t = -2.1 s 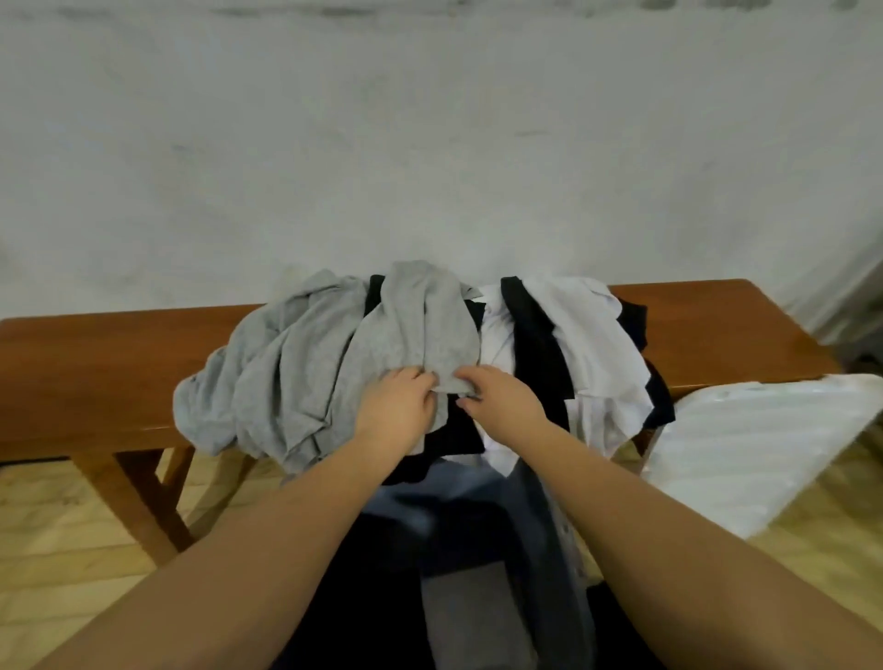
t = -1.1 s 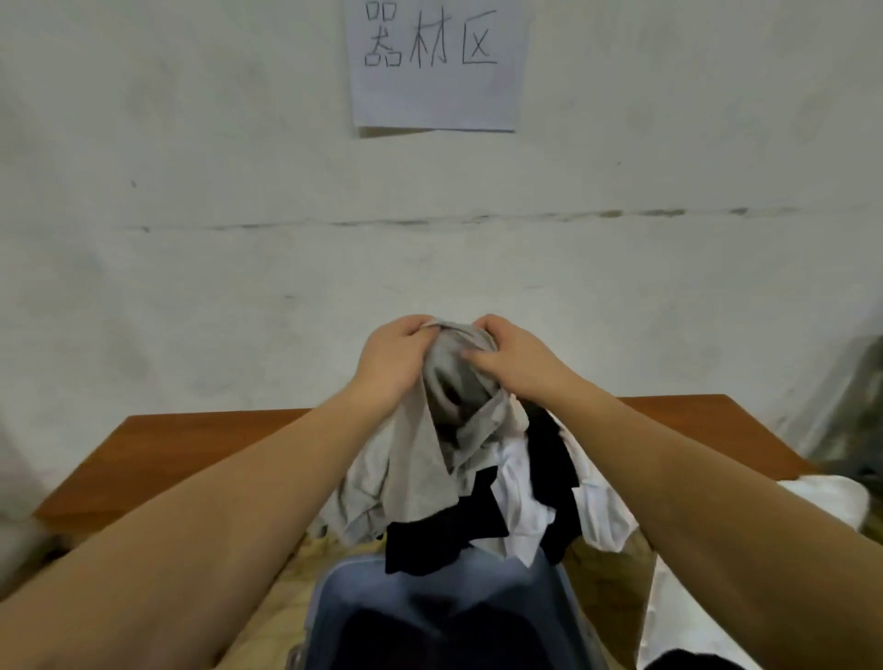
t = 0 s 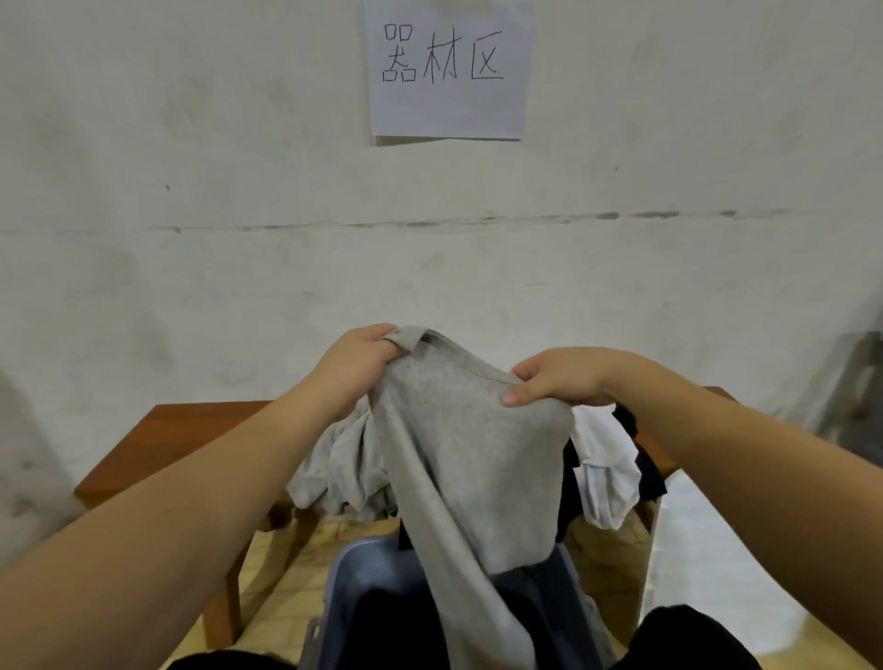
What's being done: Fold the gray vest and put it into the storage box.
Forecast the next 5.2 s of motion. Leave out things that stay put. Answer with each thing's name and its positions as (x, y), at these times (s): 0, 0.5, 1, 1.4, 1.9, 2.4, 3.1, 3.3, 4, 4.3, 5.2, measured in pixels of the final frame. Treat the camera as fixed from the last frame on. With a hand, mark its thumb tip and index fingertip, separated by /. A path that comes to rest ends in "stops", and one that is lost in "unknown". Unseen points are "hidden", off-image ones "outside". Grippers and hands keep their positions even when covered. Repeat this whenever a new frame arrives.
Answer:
gray vest: (469, 470) (446, 455) (470, 466) (505, 415) (464, 439) (468, 453) (445, 475) (439, 474) (443, 477) (433, 486) (440, 491)
left hand: (408, 343)/(421, 344) (373, 355)/(382, 359) (429, 365)/(434, 387) (406, 450)/(402, 453) (357, 373)/(371, 359) (346, 315)/(348, 280) (376, 276)/(374, 285) (405, 282)/(404, 287) (429, 303)/(429, 313) (387, 295)/(388, 306) (362, 287)/(363, 295)
right hand: (503, 402)/(504, 403) (534, 364)/(540, 382) (469, 273)/(463, 281) (515, 267)/(506, 273) (553, 276)/(537, 265) (542, 297)/(536, 277) (517, 281)/(523, 299) (493, 275)/(502, 305) (476, 473)/(437, 453) (471, 521)/(486, 509) (488, 429)/(478, 417)

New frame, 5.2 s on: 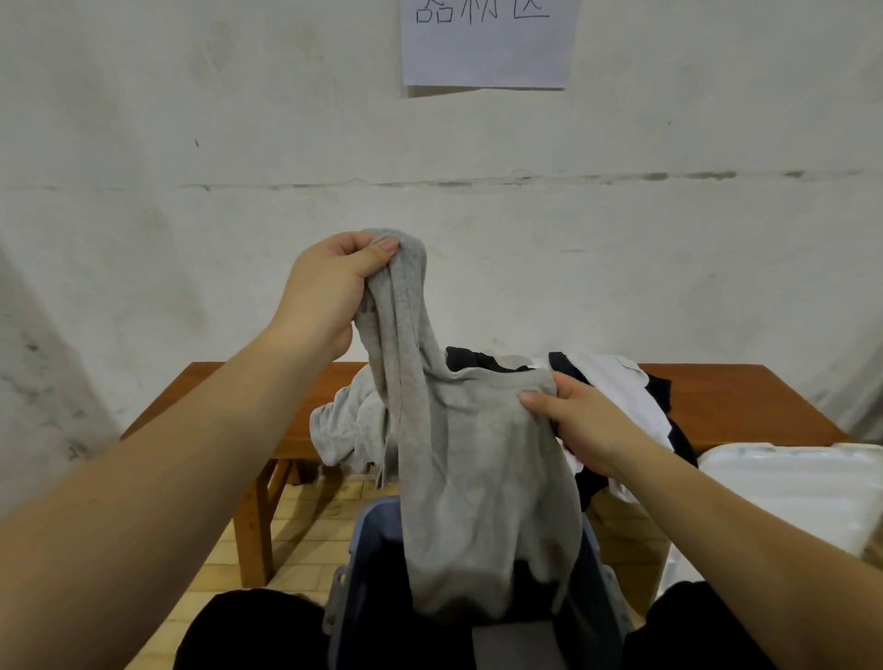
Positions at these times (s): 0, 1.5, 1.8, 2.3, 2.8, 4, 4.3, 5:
gray vest: (469, 456) (488, 461) (469, 457) (466, 453) (467, 446) (486, 482) (463, 412) (487, 410)
left hand: (394, 243)/(395, 251) (379, 348)/(388, 350) (320, 334)/(332, 338) (300, 363)/(316, 361) (316, 352)/(321, 350) (441, 225)/(449, 234) (498, 228)/(519, 216) (492, 324)/(476, 312)
right hand: (519, 397)/(509, 385) (586, 346)/(581, 347) (636, 352)/(626, 361) (634, 357)/(628, 360) (639, 366)/(631, 374) (524, 250)/(519, 251) (495, 249)/(498, 239) (500, 266)/(504, 257)

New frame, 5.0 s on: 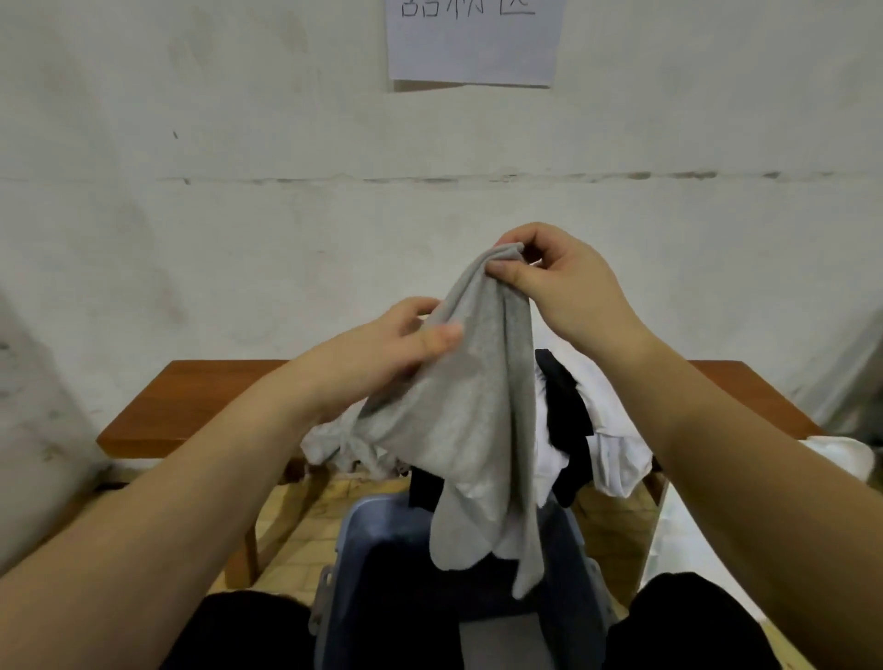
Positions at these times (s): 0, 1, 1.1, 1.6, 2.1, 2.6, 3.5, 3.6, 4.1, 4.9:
gray vest: (472, 407) (454, 382) (454, 373) (452, 361) (451, 403) (451, 422) (456, 427) (455, 434) (460, 509) (416, 590)
left hand: (477, 321)/(461, 309) (378, 292)/(368, 296) (384, 280)/(376, 284) (413, 268)/(413, 268) (407, 421)/(414, 417) (396, 481)/(410, 472) (425, 441)/(436, 440) (419, 447)/(431, 444) (421, 523)/(434, 520) (378, 597)/(373, 603)
right hand: (485, 262)/(489, 253) (539, 282)/(544, 285) (534, 271)/(541, 274) (507, 268)/(511, 268) (513, 429)/(512, 424) (514, 478)/(507, 471) (525, 455)/(484, 458) (528, 454)/(493, 454) (517, 547)/(506, 544) (467, 599)/(454, 599)

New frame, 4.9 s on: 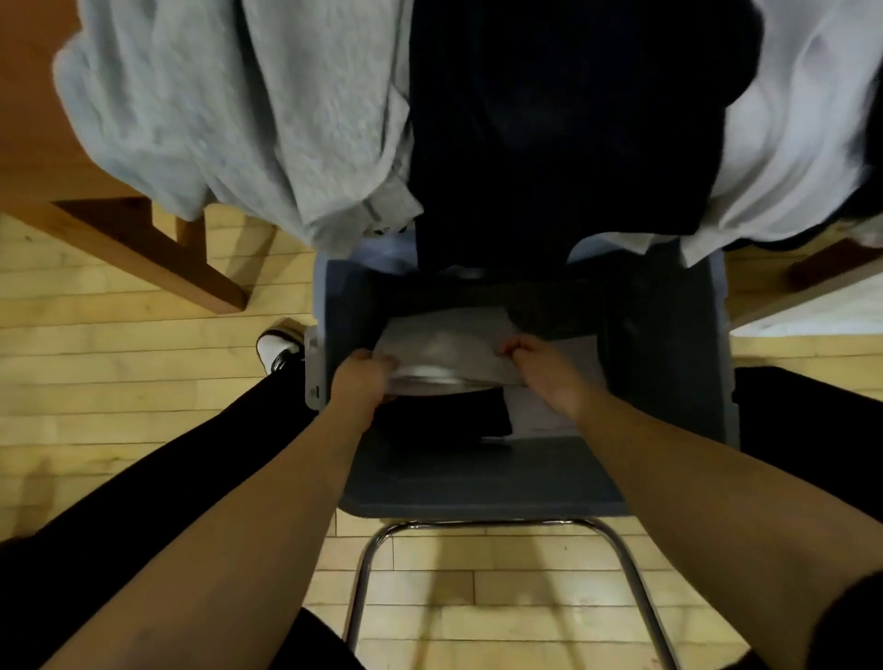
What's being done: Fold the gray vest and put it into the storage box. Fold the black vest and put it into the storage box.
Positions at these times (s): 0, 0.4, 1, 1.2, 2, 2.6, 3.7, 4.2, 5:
gray vest: (444, 351) (439, 384) (440, 411) stops
black vest: (566, 117) (566, 117) (566, 117) (566, 117) (566, 117) (680, 54) hidden hidden hidden
left hand: (392, 361)/(386, 364) (401, 437)/(392, 442) (429, 391)/(430, 395) (472, 356)/(479, 368) (551, 231)/(544, 81) unknown
right hand: (517, 359)/(497, 355) (480, 407)/(480, 405) (516, 400)/(512, 405) (526, 369)/(515, 370) (649, 164)/(636, 90) unknown

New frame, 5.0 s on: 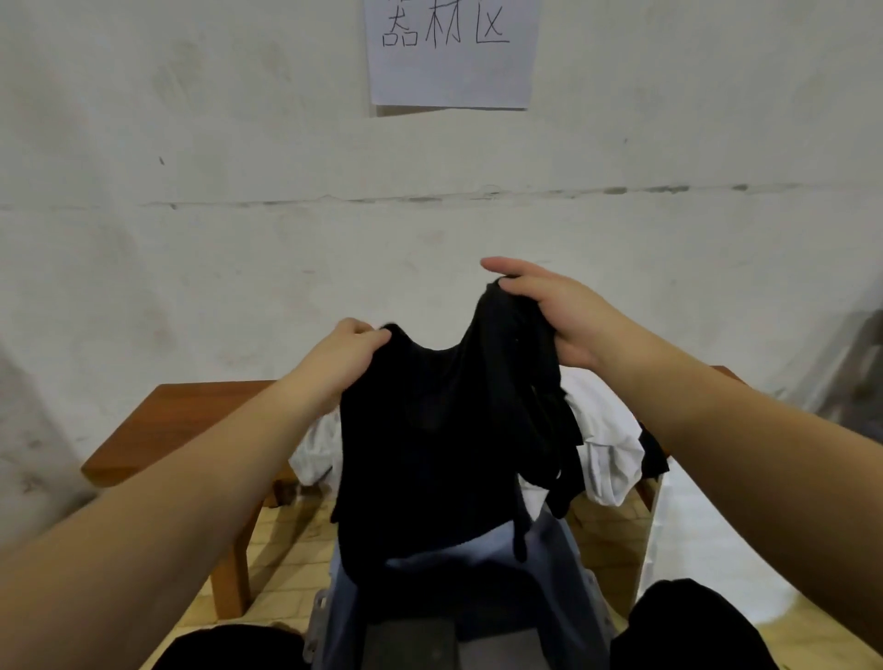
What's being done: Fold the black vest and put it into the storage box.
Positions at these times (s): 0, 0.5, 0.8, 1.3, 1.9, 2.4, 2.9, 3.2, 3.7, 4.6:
black vest: (448, 442) (501, 436) (477, 459) (440, 451) (446, 446) (431, 463) (429, 469) (444, 474) (434, 475) (396, 503)
left hand: (390, 326)/(380, 336) (423, 406)/(435, 400) (391, 340)/(402, 341) (357, 309)/(379, 305) (343, 265)/(355, 265) (337, 269)/(363, 273) (341, 286)/(363, 288) (354, 283)/(379, 282) (417, 297)/(435, 301) (323, 288)/(342, 288)
right hand: (499, 285)/(478, 263) (493, 279)/(481, 245) (526, 312)/(508, 285) (532, 312)/(518, 313) (535, 275)/(538, 283) (540, 287)/(521, 313) (515, 303)/(531, 312) (493, 276)/(489, 299) (456, 333)/(440, 326) (482, 474)/(494, 479)

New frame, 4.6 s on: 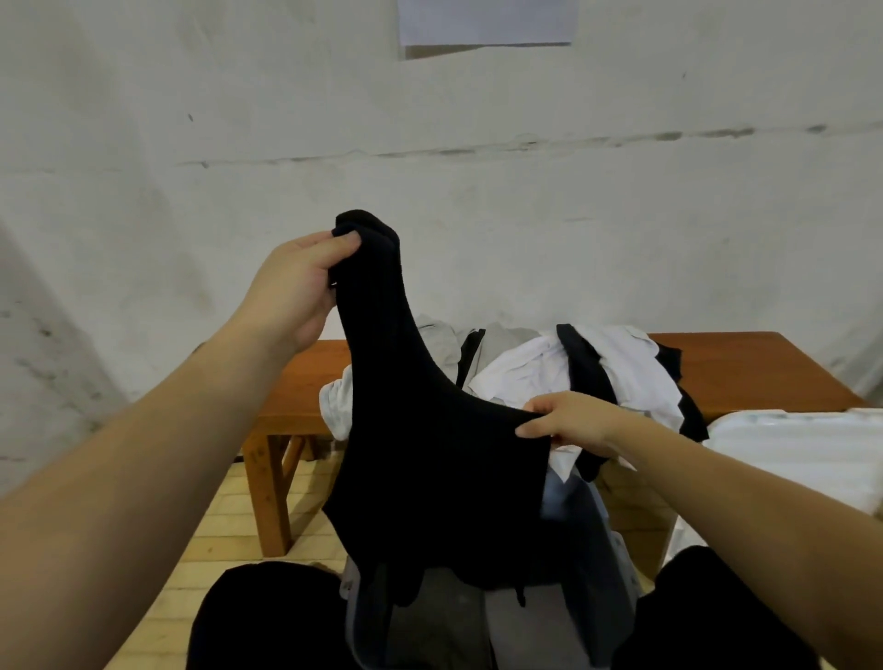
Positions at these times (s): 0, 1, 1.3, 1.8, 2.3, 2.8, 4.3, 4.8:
black vest: (428, 456) (486, 410) (488, 377) (486, 393) (487, 405) (462, 418) (458, 335) (477, 406)
left hand: (354, 239)/(373, 239) (493, 370)/(447, 334) (464, 391)/(458, 348) (425, 342)/(453, 345) (400, 329)/(409, 340) (298, 301)/(309, 304) (246, 242)/(253, 241) (462, 195)/(465, 201)
right hand: (514, 433)/(525, 438) (511, 302)/(491, 297) (513, 280)/(494, 273) (548, 275)/(529, 269) (566, 301)/(556, 298) (638, 319)/(635, 332) (663, 239)/(631, 244) (512, 226)/(502, 207)

